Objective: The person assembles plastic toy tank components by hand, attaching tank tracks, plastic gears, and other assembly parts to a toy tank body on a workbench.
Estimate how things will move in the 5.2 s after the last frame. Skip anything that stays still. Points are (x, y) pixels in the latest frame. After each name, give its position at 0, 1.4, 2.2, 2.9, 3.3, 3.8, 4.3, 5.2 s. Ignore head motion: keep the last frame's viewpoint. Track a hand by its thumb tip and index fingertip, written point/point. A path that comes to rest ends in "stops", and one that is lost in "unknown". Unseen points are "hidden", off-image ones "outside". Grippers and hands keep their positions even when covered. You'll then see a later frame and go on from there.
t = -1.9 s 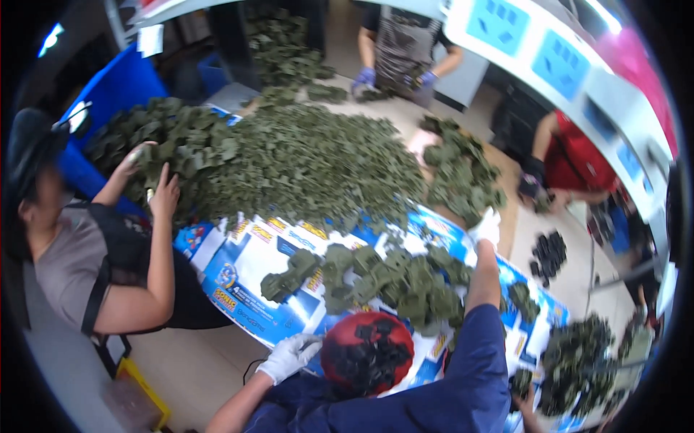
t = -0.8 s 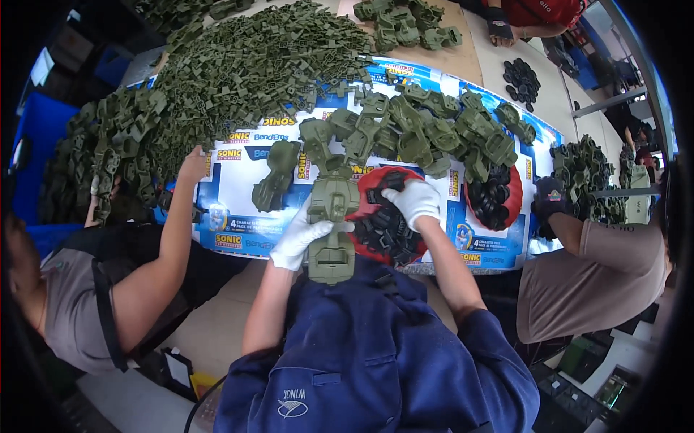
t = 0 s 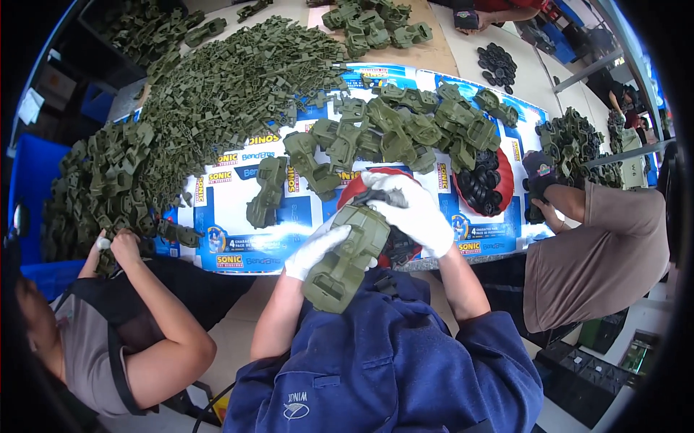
green toy vehicle body: (347, 258) (367, 252) (366, 259) (435, 117) hidden hidden hidden hidden
green toy vehicle body: (267, 192) (267, 192) (267, 192) (271, 182) (286, 210) (296, 220) (299, 216) (354, 252)
small black plastic part: (384, 198) (366, 200) hidden hidden hidden hidden hidden hidden
left hand: (344, 225)/(360, 208) (375, 227)/(352, 181) (357, 229)/(356, 207) (281, 200)/(252, 184) (276, 227)/(264, 208) (282, 211)/(244, 207) (307, 205)/(268, 192) (373, 261)/(375, 209)
right hand: (376, 208)/(376, 193) (365, 230)/(374, 184) (368, 228)/(372, 203) (463, 97)/(477, 95) (413, 196)/(414, 186) (399, 201)/(398, 193) (397, 212)/(398, 198) (397, 222)/(396, 212)

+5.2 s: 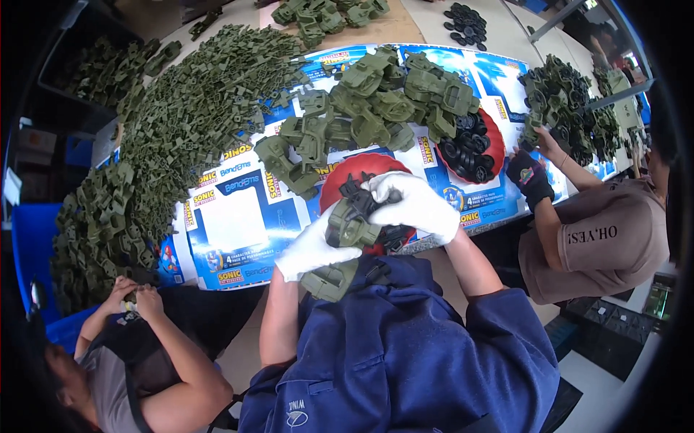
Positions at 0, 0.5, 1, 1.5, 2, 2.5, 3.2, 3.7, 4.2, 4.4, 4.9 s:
green toy vehicle body: (340, 251) (352, 240) (395, 245) (388, 244) (381, 244) (380, 239) (376, 244) (368, 256) (389, 202) (435, 97) hidden
small black plastic part: (374, 199) (382, 185) (414, 192) (407, 192) (401, 191) (385, 186) (375, 192) hidden hidden hidden hidden
left hand: (362, 256)/(357, 201) (366, 248)/(355, 201) (403, 250)/(392, 208) unknown
right hand: (380, 212)/(378, 201) (397, 201)/(390, 168) (439, 199)/(406, 181) (433, 199)/(403, 181) (419, 205)/(400, 188) (405, 190)/(386, 173) (372, 247)/(381, 182) (357, 239)/(372, 194) (387, 159)/(399, 136) (453, 55)/(457, 57) (357, 31)/(364, 22)

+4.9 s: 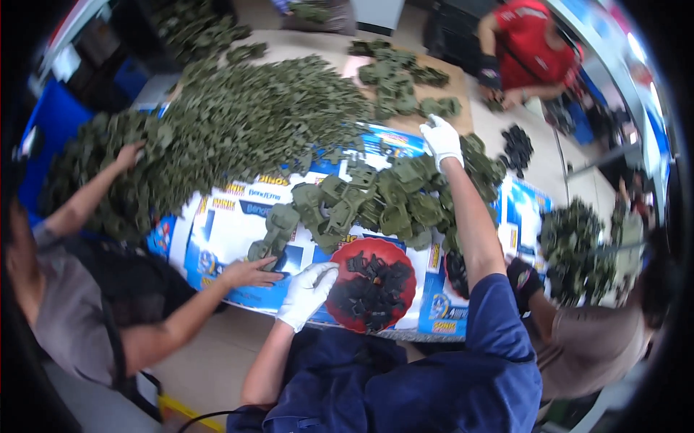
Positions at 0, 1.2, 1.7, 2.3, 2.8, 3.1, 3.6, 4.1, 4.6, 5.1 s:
green toy vehicle body: hidden (330, 299) (313, 322) (331, 323) (333, 333) (332, 331) (331, 332) (348, 328) (337, 335) (456, 179)
small black plastic part: hidden hidden (398, 281) (374, 288) (373, 286) (371, 282) (370, 283) (367, 277) hidden hidden
left hand: (333, 272)/(335, 265) (348, 307)/(333, 252) (328, 331)/(330, 285) (344, 340)/(356, 286) (353, 343)/(358, 277) (355, 334)/(357, 275) (352, 336)/(360, 283) (359, 323)/(349, 259) (348, 307)/(348, 278) (283, 246)/(263, 223)
right hand: (425, 127)/(434, 120) (358, 255)/(361, 249) (397, 286)/(395, 274) (375, 315)/(367, 276) (387, 303)/(368, 272) (387, 300)/(369, 271) (382, 304)/(371, 271) (351, 324)/(368, 266) (351, 310)/(361, 283) (491, 173)/(495, 179)

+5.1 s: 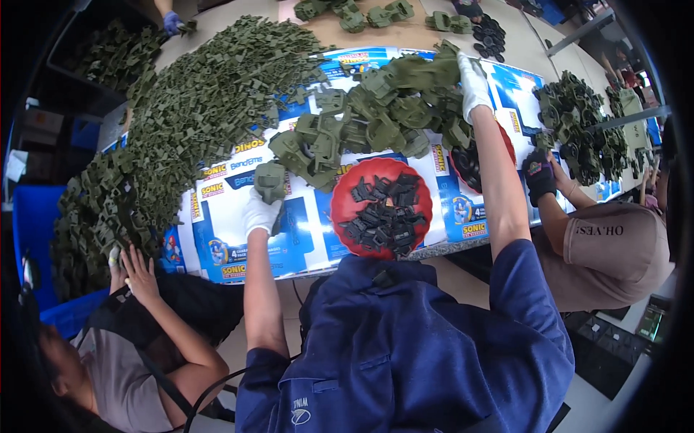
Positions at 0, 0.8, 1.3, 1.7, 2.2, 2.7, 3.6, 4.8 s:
green toy vehicle body: (270, 191) (264, 221) (342, 236) (363, 239) (363, 244) (365, 249) (375, 252) hidden
small black plastic part: hidden (392, 171) (372, 181) (403, 180) (390, 184) (392, 189) (374, 193) hidden
left hand: (281, 203)/(254, 190) (272, 209)/(239, 212) (352, 233)/(342, 197) (380, 242)/(375, 199) (381, 240)/(379, 205) (382, 241)/(381, 210) (377, 222)/(366, 191) (286, 221)/(275, 174)
right hand: (458, 53)/(467, 60) (397, 177)/(394, 161) (381, 196)/(373, 166) (419, 189)/(405, 171) (410, 195)/(391, 177) (414, 202)/(392, 184) (381, 213)/(379, 187) (407, 186)/(406, 180)

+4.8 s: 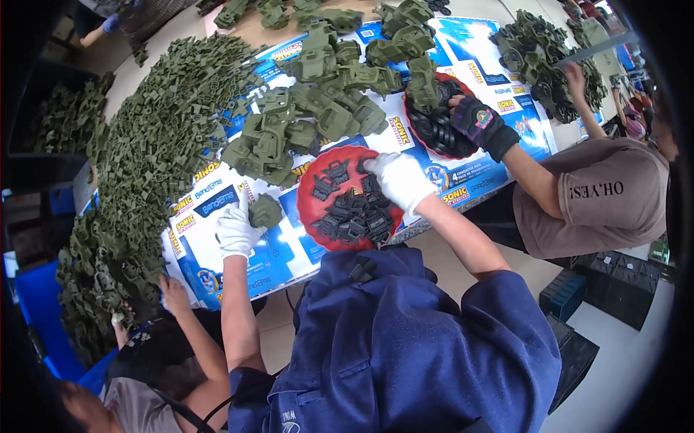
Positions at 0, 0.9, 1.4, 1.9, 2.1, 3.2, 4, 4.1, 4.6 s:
green toy vehicle body: (260, 210) (335, 252) (355, 249) (339, 256) (343, 258) (346, 242) (354, 266) (357, 242) (427, 53)
small black plastic part: (367, 168) (347, 192) (350, 188) (370, 188) (363, 190) (335, 180) hidden hidden hidden
left hand: (265, 233)/(242, 190) (343, 269)/(320, 203) (373, 264)/(348, 206) (363, 259)/(343, 209) (366, 254)/(342, 205) (369, 225)/(311, 188) (338, 223)/(327, 197) (339, 205)/(326, 176) (306, 206)/(307, 196)
right hand: (376, 170)/(374, 163) (362, 210)/(343, 190) (367, 183)/(345, 187) (384, 171)/(362, 172) (379, 166)/(351, 179) (345, 230)/(338, 170) (349, 223)/(340, 199) (355, 192)/(350, 173) (414, 19)/(431, 7)

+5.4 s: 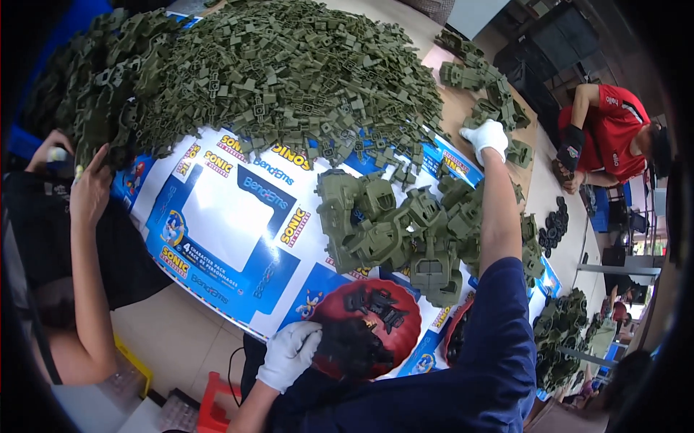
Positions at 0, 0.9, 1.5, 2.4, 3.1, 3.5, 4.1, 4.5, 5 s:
green toy vehicle body: (484, 119) (298, 362) (311, 357) (321, 375) (322, 397) (319, 396) (336, 412) (373, 361) (493, 267)
small black plastic part: hidden (377, 298) (387, 302) (393, 353) (395, 348) (392, 356) (377, 367) hidden hidden
left hand: (320, 336)/(318, 329) (302, 377)/(333, 323) (331, 367)/(342, 311) (332, 396)/(368, 333) (355, 411)/(375, 346) (352, 412)/(374, 347) (360, 414)/(376, 339) (364, 338)/(370, 306) (321, 296)/(321, 285)
right hand: (463, 131)/(485, 129) (389, 316)/(391, 290) (392, 317)/(398, 303) (390, 375)/(402, 343) (409, 373)/(394, 329) (403, 383)/(392, 343) (358, 399)/(390, 345) (416, 329)/(435, 310) (527, 202)/(533, 193)

